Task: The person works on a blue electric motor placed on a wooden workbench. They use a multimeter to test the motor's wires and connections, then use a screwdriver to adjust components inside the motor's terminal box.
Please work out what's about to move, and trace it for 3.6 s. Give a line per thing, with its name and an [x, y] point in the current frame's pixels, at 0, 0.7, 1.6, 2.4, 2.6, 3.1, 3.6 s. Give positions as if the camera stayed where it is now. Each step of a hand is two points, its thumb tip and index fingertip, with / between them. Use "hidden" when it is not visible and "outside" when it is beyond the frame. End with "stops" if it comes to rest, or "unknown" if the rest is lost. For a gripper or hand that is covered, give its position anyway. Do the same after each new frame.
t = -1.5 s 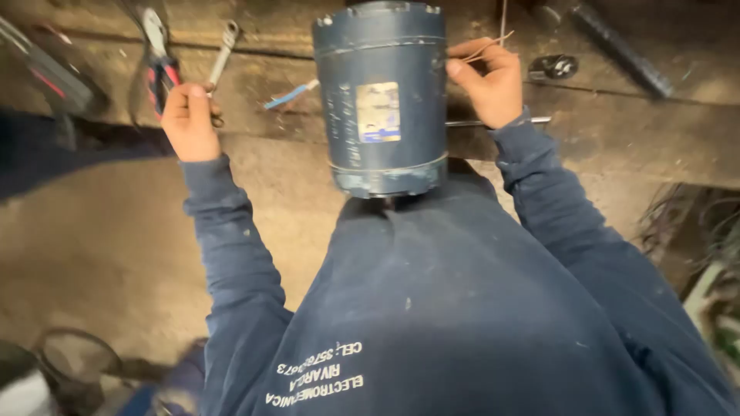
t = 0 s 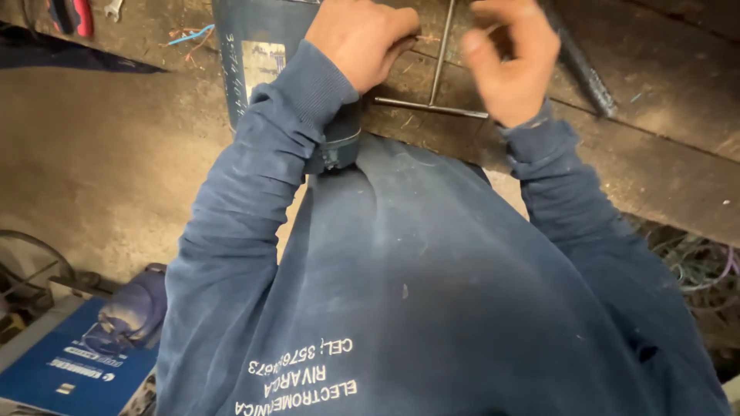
thin motor lead wires: [423, 38] [411, 58] [419, 61] [421, 53] [420, 48] [428, 57] [418, 63]
left hand: [414, 40]/[402, 34] [397, 55]/[394, 46] [400, 57]/[410, 51] [404, 53]/[410, 52] [404, 57]/[413, 52] [416, 57]/[423, 56] [395, 62]/[398, 52]
right hand: [477, 27]/[485, 13] [418, 58]/[427, 52] [426, 67]/[431, 56] [428, 68]/[433, 58] [419, 74]/[428, 51] [431, 71]/[434, 65] [486, 72]/[503, 39]

